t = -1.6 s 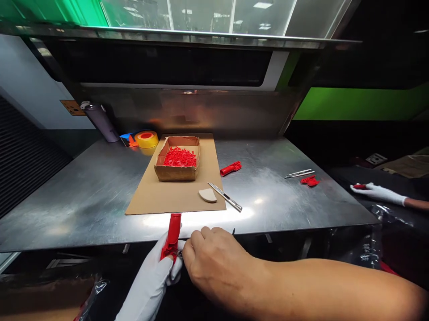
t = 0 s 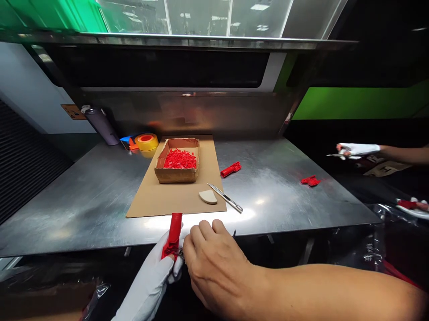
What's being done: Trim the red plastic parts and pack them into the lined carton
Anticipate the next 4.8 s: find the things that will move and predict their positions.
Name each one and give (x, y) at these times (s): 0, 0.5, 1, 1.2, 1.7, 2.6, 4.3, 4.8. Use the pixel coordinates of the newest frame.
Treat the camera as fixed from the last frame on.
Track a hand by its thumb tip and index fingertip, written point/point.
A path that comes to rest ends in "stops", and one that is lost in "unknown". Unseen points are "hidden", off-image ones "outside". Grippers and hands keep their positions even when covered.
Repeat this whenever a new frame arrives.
red plastic tube part: (173, 239) (175, 242) (166, 238) (159, 215) (142, 153) (156, 218) hidden (134, 194)
beige-handled cutting pliers: (182, 254) (183, 257) (195, 246) (205, 241) (221, 228) (200, 231) (193, 232) (237, 161)
left hand: (182, 253)/(183, 247) (184, 253)/(186, 249) (165, 239)/(176, 228) (161, 210)/(169, 204) (146, 156)/(148, 147) (155, 215)/(170, 209) unknown
right hand: (192, 266)/(195, 258) (199, 264)/(198, 267) (198, 259)/(207, 248) (209, 251)/(215, 244) (231, 238)/(228, 231) (210, 241)/(206, 232) (196, 243)/(201, 234) (237, 165)/(239, 163)

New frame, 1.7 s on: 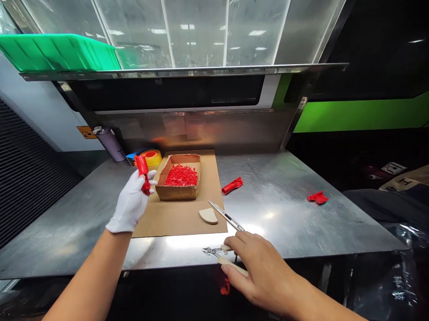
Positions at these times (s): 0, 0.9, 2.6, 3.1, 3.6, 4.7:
red plastic tube part: (143, 174) (152, 244) hidden (134, 214) (136, 217) (132, 223)
red plastic tube part: (232, 185) (232, 185) (232, 185) (232, 185) (232, 187) (191, 271)
beige-handled cutting pliers: (221, 254) (197, 258) (189, 259) (239, 178) (233, 178) (200, 222)
left hand: (147, 176)/(150, 167) (152, 239)/(168, 231) unknown
right hand: (231, 267)/(228, 258) (207, 270)/(203, 259) (192, 273)/(198, 261) (238, 182)/(241, 179) (232, 180)/(235, 178) (192, 240)/(194, 227)

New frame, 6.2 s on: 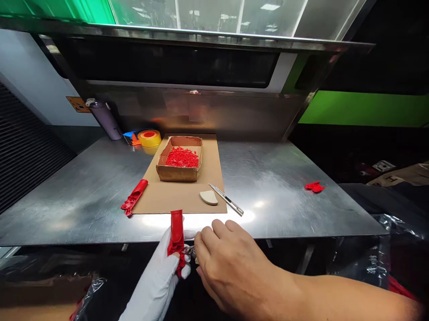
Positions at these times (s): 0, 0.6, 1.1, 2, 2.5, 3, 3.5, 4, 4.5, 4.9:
red plastic tube part: (176, 241) (177, 239) (176, 239) (176, 236) (174, 234) (172, 233) (169, 144) (161, 159) (158, 214) (164, 226)
beige-handled cutting pliers: (192, 252) (187, 252) (187, 252) (186, 249) (186, 246) (190, 239) (222, 222) (238, 195) (232, 188) (238, 189)
left hand: (181, 238)/(189, 233) (189, 249)/(193, 240) (184, 250)/(190, 233) (184, 249)/(191, 233) unknown
right hand: (202, 264)/(207, 260) (200, 263)/(204, 266) (201, 263)/(202, 266) (200, 256)/(201, 262) (201, 253)/(202, 255) (203, 243)/(203, 249) (225, 228)/(226, 225) (238, 197)/(238, 195) (234, 190)/(233, 187) (220, 201)/(215, 194)

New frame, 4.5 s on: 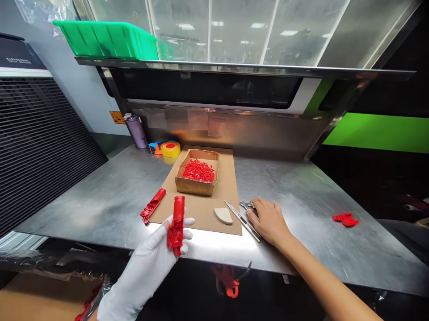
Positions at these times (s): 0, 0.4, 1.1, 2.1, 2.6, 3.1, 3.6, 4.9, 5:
red plastic tube part: (177, 226) (181, 240) (181, 257) (178, 285) (179, 288) (180, 306) (183, 314) (174, 302) (174, 302)
beige-handled cutting pliers: (249, 208) (258, 213) stops
silver utility knife: (243, 221) (239, 218) (236, 214) (234, 212) (235, 210) (200, 288) (199, 291) (194, 314) (196, 292)
left hand: (172, 218)/(186, 218) (178, 233)/(192, 230) (176, 240)/(191, 238) (192, 278)/(188, 280) (196, 289)/(188, 294) (200, 313)/(187, 315) outside/(188, 316) (194, 301)/(177, 315) (195, 304)/(178, 314)
right hand: (251, 210)/(250, 206) (237, 221)/(232, 212) (235, 219)/(234, 215) (239, 206)/(239, 208) (238, 216)/(236, 216) (204, 284)/(217, 288) (201, 290)/(217, 288) (200, 306)/(214, 312) (202, 294)/(214, 300)

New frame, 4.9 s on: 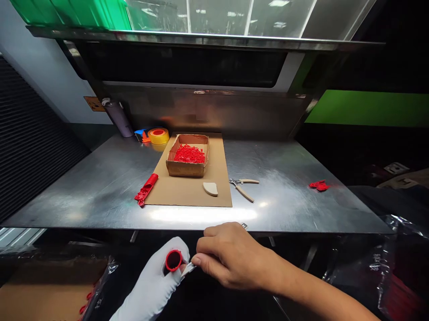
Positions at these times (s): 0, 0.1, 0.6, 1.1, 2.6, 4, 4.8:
red plastic tube part: (174, 261) (174, 261) (182, 267) (176, 258) (171, 254) (161, 246) (162, 247)
silver utility knife: (191, 266) (192, 249) (197, 240) (194, 247) (198, 248) (207, 235) (180, 256)
off-white wedge pad: (210, 188) (210, 188) (210, 188) (210, 188) (210, 188) (210, 188) (159, 240)
left hand: (191, 257)/(178, 270) (192, 259)/(178, 270) (200, 269)/(198, 261) (187, 260)/(184, 262) (183, 252)/(182, 254) (158, 226)/(171, 221) (171, 242)/(163, 228)
right hand: (196, 259)/(208, 262) (196, 249)/(207, 253) (185, 253)/(192, 257) (200, 244)/(203, 251) (188, 260)/(192, 250) (197, 234)/(195, 227) (173, 248)/(171, 250)

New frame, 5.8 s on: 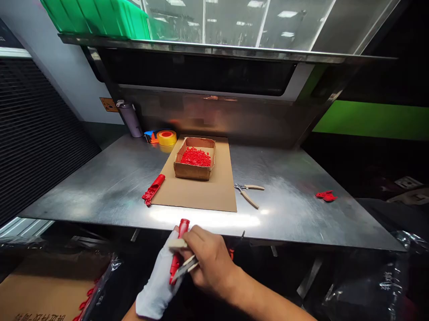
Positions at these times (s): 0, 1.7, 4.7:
silver utility knife: (187, 267) (194, 251) (152, 209)
off-white wedge pad: (178, 244) (221, 198) (221, 198)
left hand: (182, 240)/(181, 230) (178, 227)/(190, 236) unknown
right hand: (184, 253)/(182, 255) (179, 275)/(186, 215) (154, 212)/(151, 206)

